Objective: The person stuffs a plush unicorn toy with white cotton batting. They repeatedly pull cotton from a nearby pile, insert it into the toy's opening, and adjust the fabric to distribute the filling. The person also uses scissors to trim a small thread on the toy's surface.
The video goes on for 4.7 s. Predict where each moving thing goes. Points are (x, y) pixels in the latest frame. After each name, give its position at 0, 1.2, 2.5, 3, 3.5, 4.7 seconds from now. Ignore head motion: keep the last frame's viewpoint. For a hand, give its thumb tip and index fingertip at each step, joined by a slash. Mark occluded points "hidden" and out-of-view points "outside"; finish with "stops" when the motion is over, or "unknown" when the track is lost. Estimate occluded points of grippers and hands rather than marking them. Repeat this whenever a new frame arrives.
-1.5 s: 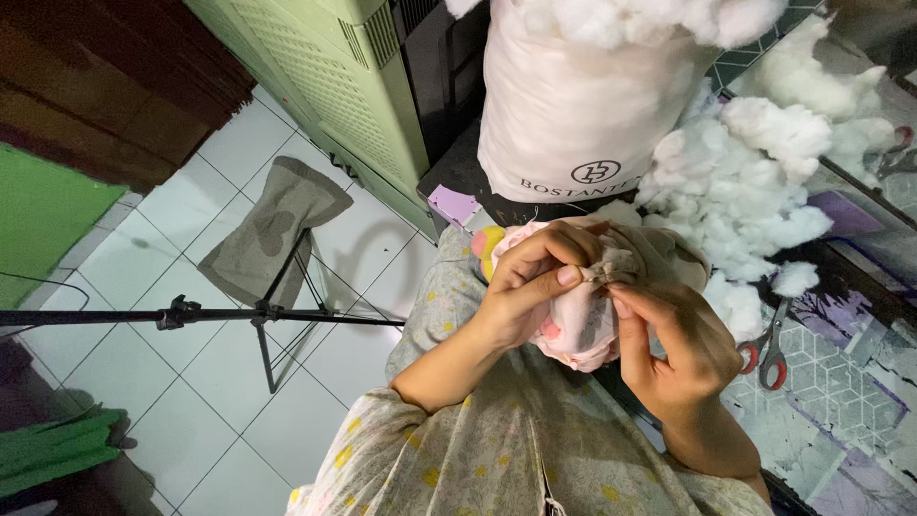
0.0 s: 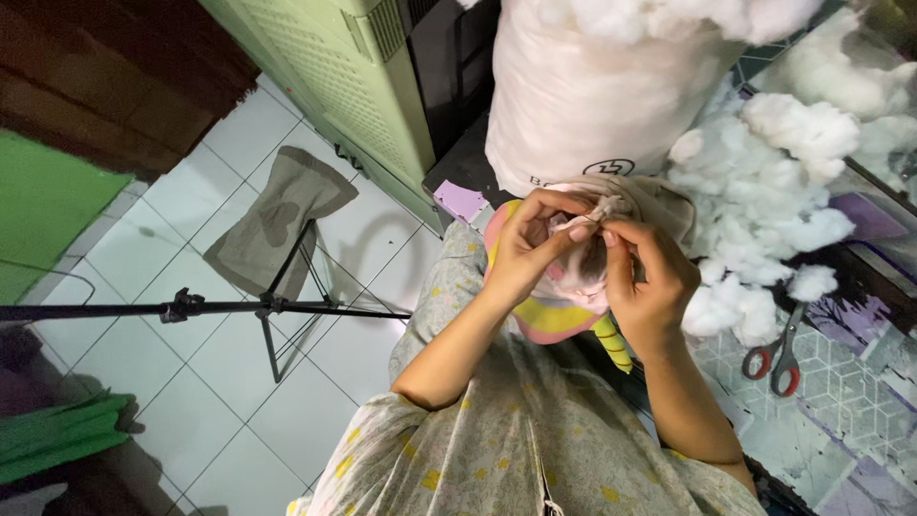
pink plush unicorn toy: (587, 265) (587, 249) (597, 251) (590, 243) (611, 257) (603, 237)
red and grey scissors: (779, 353) (779, 353) (779, 353) (779, 353) (779, 353) (798, 335)
left hand: (582, 231)/(580, 207) (568, 260)/(566, 250) (577, 253)/(562, 222) (644, 269)/(647, 248) (579, 210)/(589, 195) (640, 294)/(640, 295)
right hand: (613, 231)/(614, 225) (613, 267)/(610, 251) (723, 291)/(720, 279) (871, 327)/(850, 323) outside (768, 351)/(811, 353)

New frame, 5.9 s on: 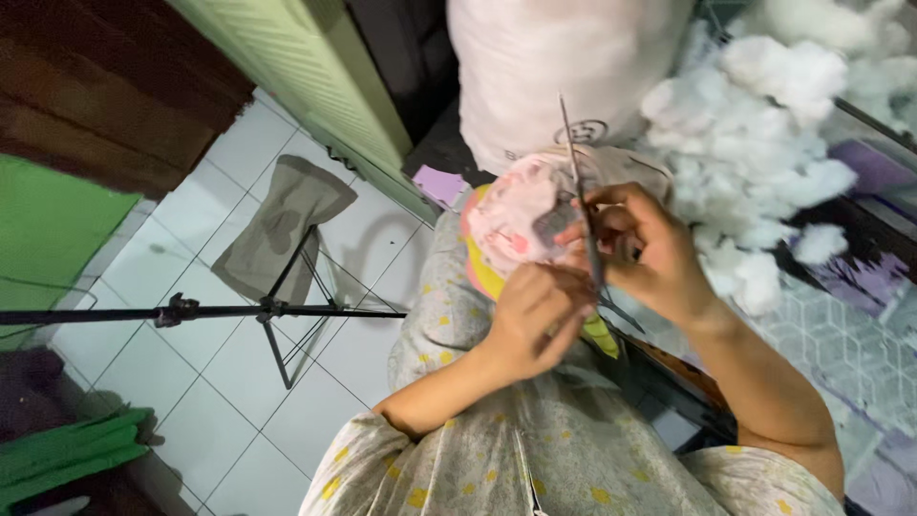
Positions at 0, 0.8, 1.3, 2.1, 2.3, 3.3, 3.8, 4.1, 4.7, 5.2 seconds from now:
pink plush unicorn toy: (547, 215) (579, 232) (574, 241) (570, 242) (568, 241) (568, 239) (565, 241) (564, 238) (576, 232) (572, 214)
red and grey scissors: (583, 215) (557, 316) (668, 277) (594, 265) (593, 262) (571, 248) (566, 249) (579, 252) (666, 259) (832, 317)
left hand: (582, 312)/(587, 304) (537, 202)/(553, 189) (511, 218)/(526, 214) (515, 241)/(523, 241) (513, 241)/(522, 244) (513, 241)/(521, 242) (512, 241)/(521, 242) (509, 239)/(518, 244) (546, 230)/(558, 224) outside
right hand: (578, 258)/(585, 207) (552, 313)/(540, 274) (659, 310)/(638, 270) (598, 295)/(574, 238) (599, 299)/(574, 236) (577, 298)/(574, 254) (584, 300)/(573, 248) (584, 300)/(572, 256) (658, 286)/(670, 213) (798, 331)/(860, 320)

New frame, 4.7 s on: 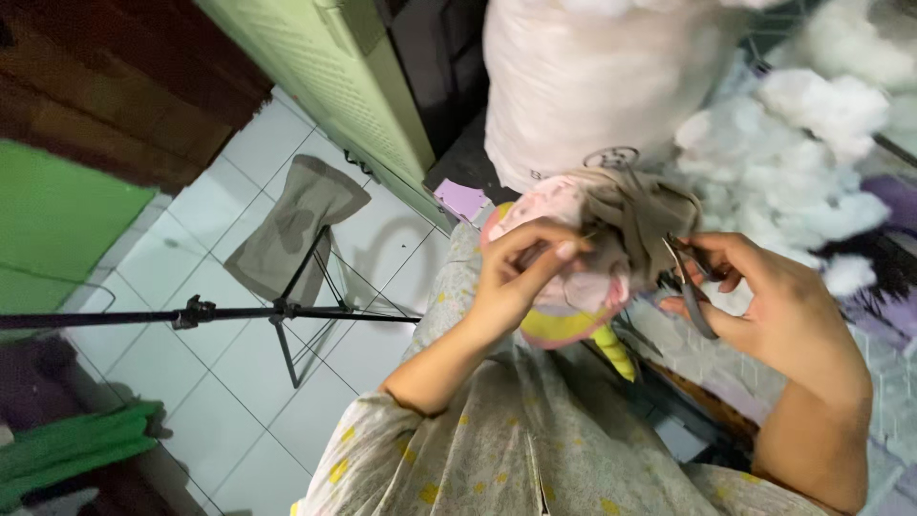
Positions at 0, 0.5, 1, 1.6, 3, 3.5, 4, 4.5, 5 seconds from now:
pink plush unicorn toy: (595, 251) (591, 232) (591, 232) (591, 232) (591, 232) (592, 244) (593, 249) (541, 252) (532, 253)
red and grey scissors: (688, 284) (849, 346) (863, 377) (863, 335) (869, 361) stops
left hand: (567, 250)/(579, 244) outside outside (808, 318)/(892, 295) (747, 370)/(767, 352) (564, 275)/(517, 246) (533, 268)/(517, 228) (468, 239)/(460, 239) (469, 240)/(464, 224)
right hand: (678, 310)/(692, 238) (818, 360)/(883, 352) (835, 377)/(891, 391) (813, 354)/(838, 358) (897, 376)/(915, 349) (658, 304)/(689, 259) (639, 227)/(650, 220) (720, 195)/(696, 200) (593, 267)/(594, 254)

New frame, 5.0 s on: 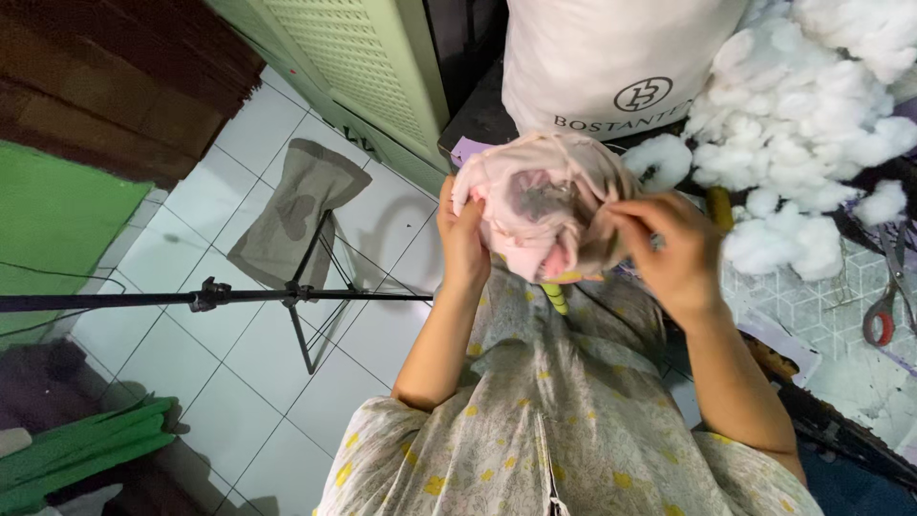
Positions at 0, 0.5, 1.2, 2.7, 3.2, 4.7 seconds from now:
pink plush unicorn toy: (545, 208) (539, 211) (537, 236) (529, 218) (541, 207) (628, 158)
left hand: (480, 199)/(474, 182) (463, 198)/(461, 169) (470, 200)/(475, 174) (507, 257)/(505, 239) (510, 260)/(501, 236) (509, 306)/(505, 254)
right hand: (611, 213)/(612, 199) (793, 207)/(796, 190) (586, 209)/(593, 198) (549, 252)/(560, 201) (543, 248)/(573, 227) (755, 136)/(735, 60)

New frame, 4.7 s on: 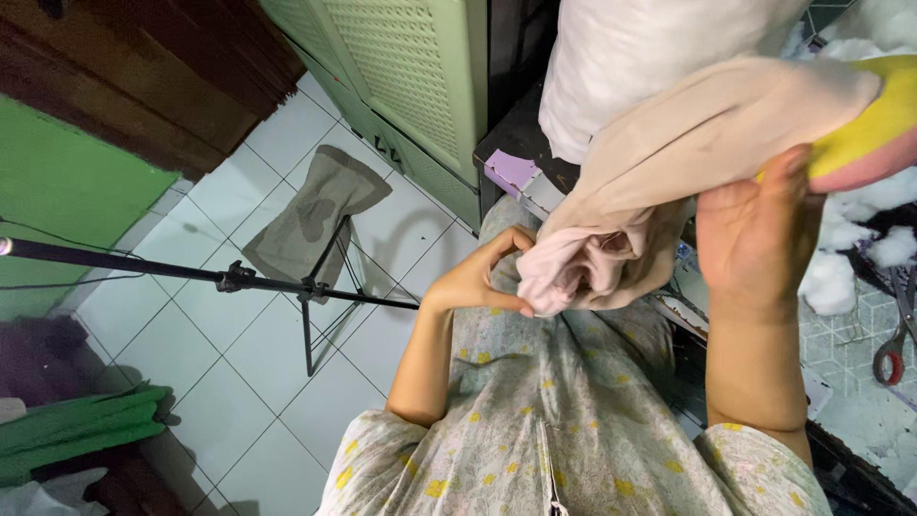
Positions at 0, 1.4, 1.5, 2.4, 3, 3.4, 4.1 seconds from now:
pink plush unicorn toy: (666, 179) (621, 170) (625, 176) (625, 179) (639, 171) (631, 179) (673, 212)
left hand: (534, 312)/(534, 261) (550, 234)/(466, 203) (554, 233)/(516, 199) (598, 254)/(581, 233) (618, 246)/(606, 214) (605, 254)/(598, 234) (557, 229)/(574, 229)
right hand: (802, 162)/(783, 96) (658, 202)/(739, 130) (664, 194)/(746, 125) (786, 225)/(793, 221) (874, 268)/(891, 270) (619, 263)/(636, 209) (791, 168)/(785, 144)

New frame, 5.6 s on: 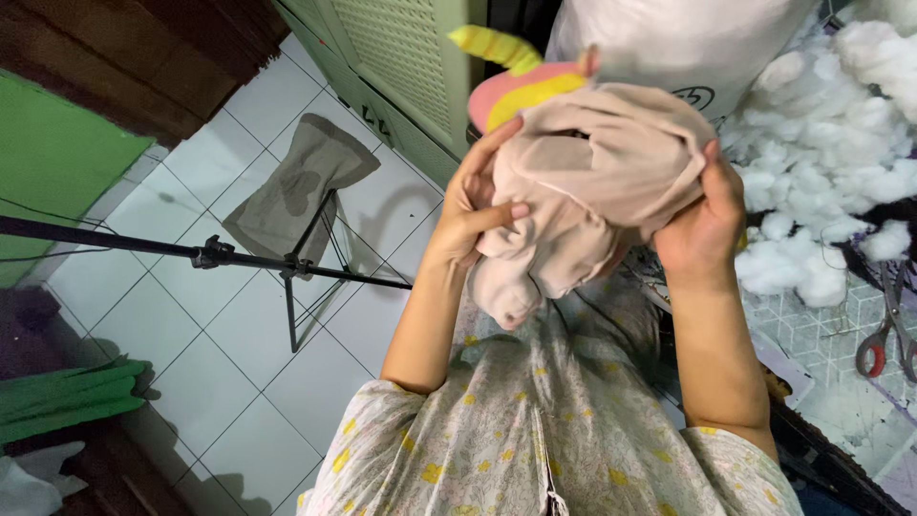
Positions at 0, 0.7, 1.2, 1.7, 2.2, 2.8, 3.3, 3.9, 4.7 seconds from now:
pink plush unicorn toy: (587, 175) (588, 176) (581, 201) (604, 186) (624, 146) (616, 166) (589, 134) (533, 172) (594, 187)
left hand: (523, 221)/(517, 127) (493, 206)/(492, 168) (547, 220)/(547, 209) (545, 220)/(523, 195) (482, 204)/(492, 163) (542, 159)/(534, 137) (573, 242)/(514, 182) (495, 165)/(515, 150) (547, 219)/(481, 125)
right hand: (723, 144)/(683, 114) (693, 153)/(673, 122) (612, 246)/(626, 235) (673, 148)/(665, 113) (754, 124)/(708, 81) (698, 159)/(671, 128) (656, 100)/(625, 73) (585, 244)/(623, 194) (729, 198)/(716, 193)

